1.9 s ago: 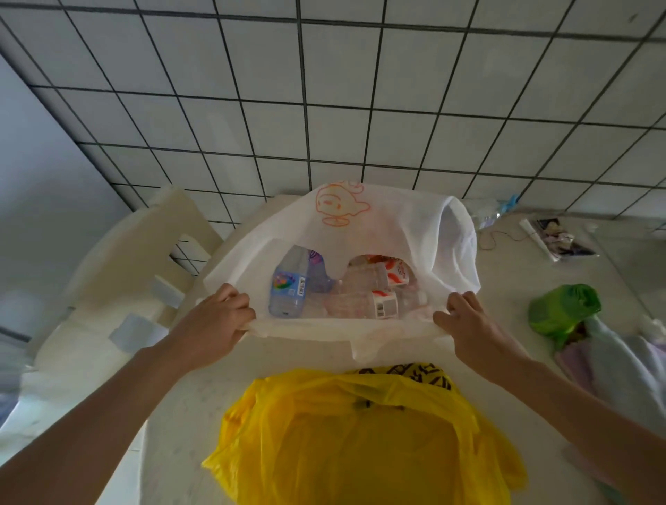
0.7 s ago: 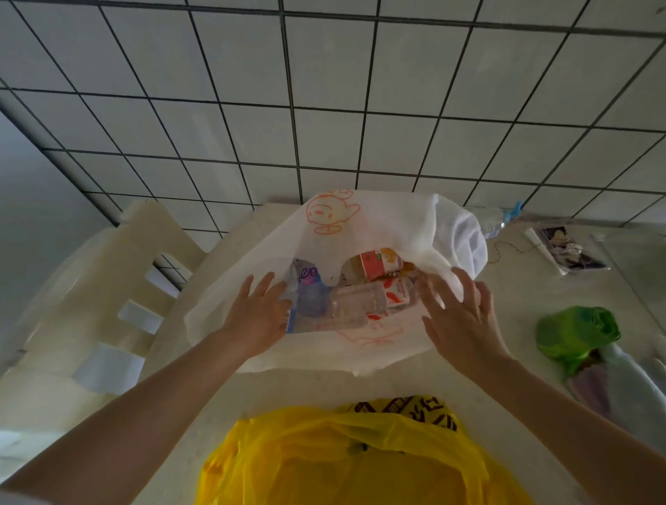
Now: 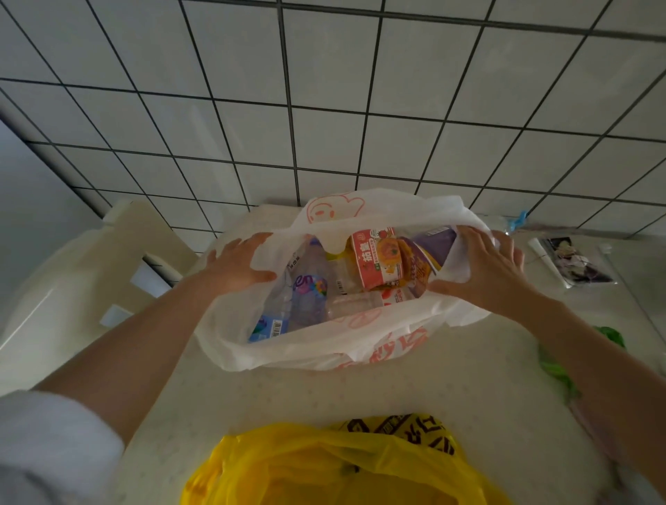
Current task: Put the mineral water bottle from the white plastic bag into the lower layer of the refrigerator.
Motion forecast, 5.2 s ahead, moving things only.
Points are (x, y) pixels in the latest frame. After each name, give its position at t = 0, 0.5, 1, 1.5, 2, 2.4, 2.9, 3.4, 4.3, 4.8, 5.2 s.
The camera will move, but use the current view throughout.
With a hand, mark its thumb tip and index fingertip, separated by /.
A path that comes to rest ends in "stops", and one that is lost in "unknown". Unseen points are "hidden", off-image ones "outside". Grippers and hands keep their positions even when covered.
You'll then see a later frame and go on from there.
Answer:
white plastic bag: (349, 279) (341, 280) (364, 277) (364, 277) (364, 277) (364, 277) (364, 277) (364, 277) (364, 277) (364, 277) hidden
blue-label water bottle with purple cap: (277, 307) (277, 307) (277, 307) (277, 307) (279, 294) (278, 294) (263, 282) (152, 437) outside hidden hidden
blue-label water bottle with purple cap: (309, 292) (309, 292) (309, 292) (309, 292) (310, 287) (314, 288) (316, 291) (271, 419) outside hidden hidden
left hand: (276, 276)/(265, 232) (249, 274)/(258, 263) (268, 315)/(262, 289) (285, 317)/(256, 282) (281, 324)/(265, 297) (291, 319)/(262, 292) (278, 297)/(246, 266) (159, 483)/(159, 410) unknown
right hand: (429, 289)/(458, 224) (407, 301)/(407, 283) (313, 309)/(319, 293) (312, 308)/(312, 273) (302, 289)/(315, 290) (293, 287)/(310, 287) (374, 256)/(342, 281) outside/(234, 449) unknown

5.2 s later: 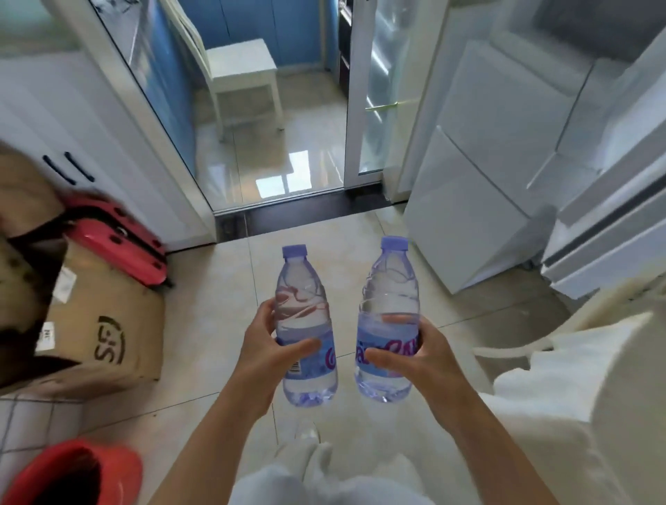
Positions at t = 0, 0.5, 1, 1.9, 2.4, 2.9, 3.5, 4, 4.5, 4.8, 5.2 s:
blue-label water bottle with purple cap: (304, 328) (295, 211) (379, 83) outside outside outside outside outside stops
blue-label water bottle with purple cap: (388, 321) (361, 210) (434, 94) outside outside outside outside outside outside stops
left hand: (323, 343)/(300, 304) (308, 220)/(292, 202) (394, 100)/(375, 83) outside outside outside outside outside outside outside (534, 33)/(547, 29)
right hand: (366, 361)/(381, 323) (336, 231)/(361, 214) (410, 110)/(434, 101) outside outside outside outside outside outside outside (544, 40)/(564, 38)

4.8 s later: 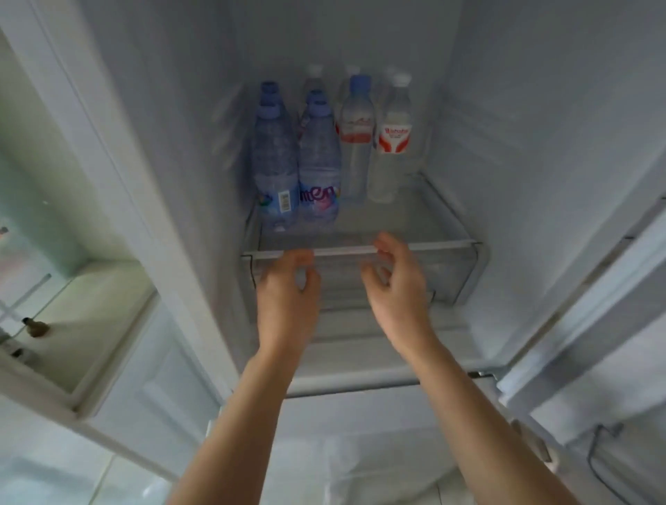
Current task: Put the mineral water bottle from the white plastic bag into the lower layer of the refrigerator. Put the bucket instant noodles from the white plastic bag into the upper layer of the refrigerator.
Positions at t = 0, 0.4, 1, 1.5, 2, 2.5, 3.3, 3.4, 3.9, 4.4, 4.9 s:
left hand: (308, 271)/(308, 251) (421, 486)/(434, 467) outside unknown
right hand: (361, 262)/(377, 237) outside/(491, 471) unknown

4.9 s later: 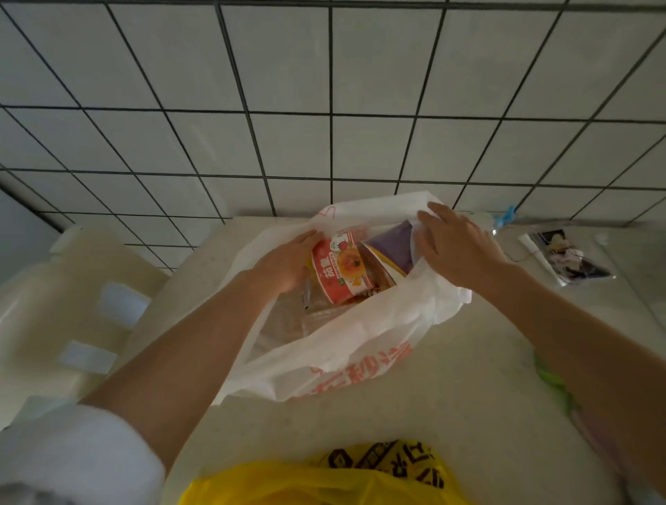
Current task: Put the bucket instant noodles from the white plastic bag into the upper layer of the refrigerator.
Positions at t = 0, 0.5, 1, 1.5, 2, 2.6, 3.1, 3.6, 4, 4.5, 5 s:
red instant noodle bucket: (337, 268) (346, 275) (349, 276) (334, 275) (277, 316) outside hidden hidden hidden hidden hidden
purple instant noodle bucket: (390, 253) (390, 253) (401, 258) (413, 269) (402, 318) outside outside hidden hidden hidden hidden
left hand: (318, 258)/(323, 229) (337, 272)/(358, 232) (338, 270)/(370, 226) (317, 292)/(335, 247) (282, 366)/(245, 289) outside unknown
right hand: (419, 230)/(418, 214) (471, 280)/(447, 243) (391, 262)/(420, 221) (404, 290)/(440, 239) (403, 336)/(433, 280) outside unknown

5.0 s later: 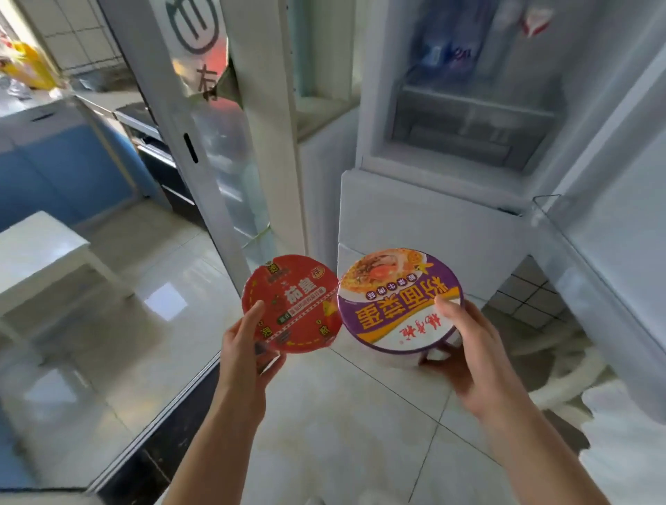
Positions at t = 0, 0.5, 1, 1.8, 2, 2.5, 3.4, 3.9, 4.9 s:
red instant noodle bucket: (293, 305) (360, 159) outside outside outside outside outside outside outside
purple instant noodle bucket: (401, 303) (460, 147) outside outside outside outside outside outside outside
left hand: (261, 301)/(264, 308) (336, 148)/(335, 168) outside outside outside outside outside outside outside
right hand: (435, 301)/(431, 297) (505, 153)/(494, 159) outside outside outside outside outside outside outside

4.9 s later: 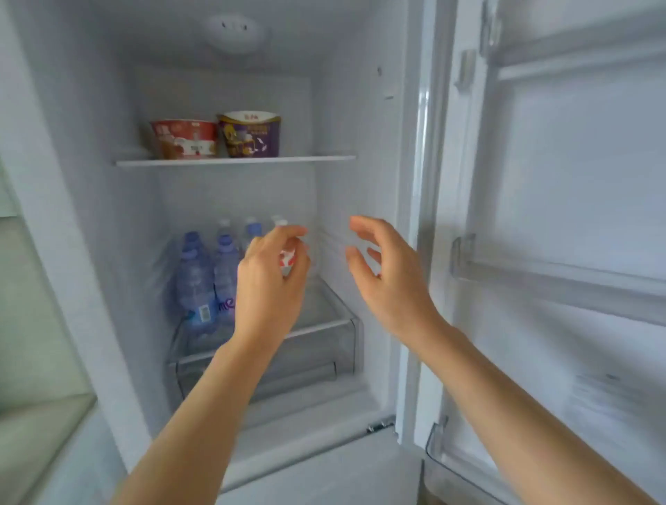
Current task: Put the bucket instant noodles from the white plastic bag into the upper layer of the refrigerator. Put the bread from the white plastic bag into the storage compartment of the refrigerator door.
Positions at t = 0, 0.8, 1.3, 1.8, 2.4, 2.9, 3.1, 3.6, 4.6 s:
white plastic bag: hidden hidden (593, 342) (593, 342) (593, 342) (593, 342) (593, 342) (593, 342) (571, 353)
left hand: (299, 245)/(308, 232) outside outside outside outside outside outside (638, 346)/(624, 340) (573, 336)/(551, 317)
right hand: (350, 248)/(352, 221) outside outside outside outside outside outside outside/(654, 336) (601, 326)/(584, 313)

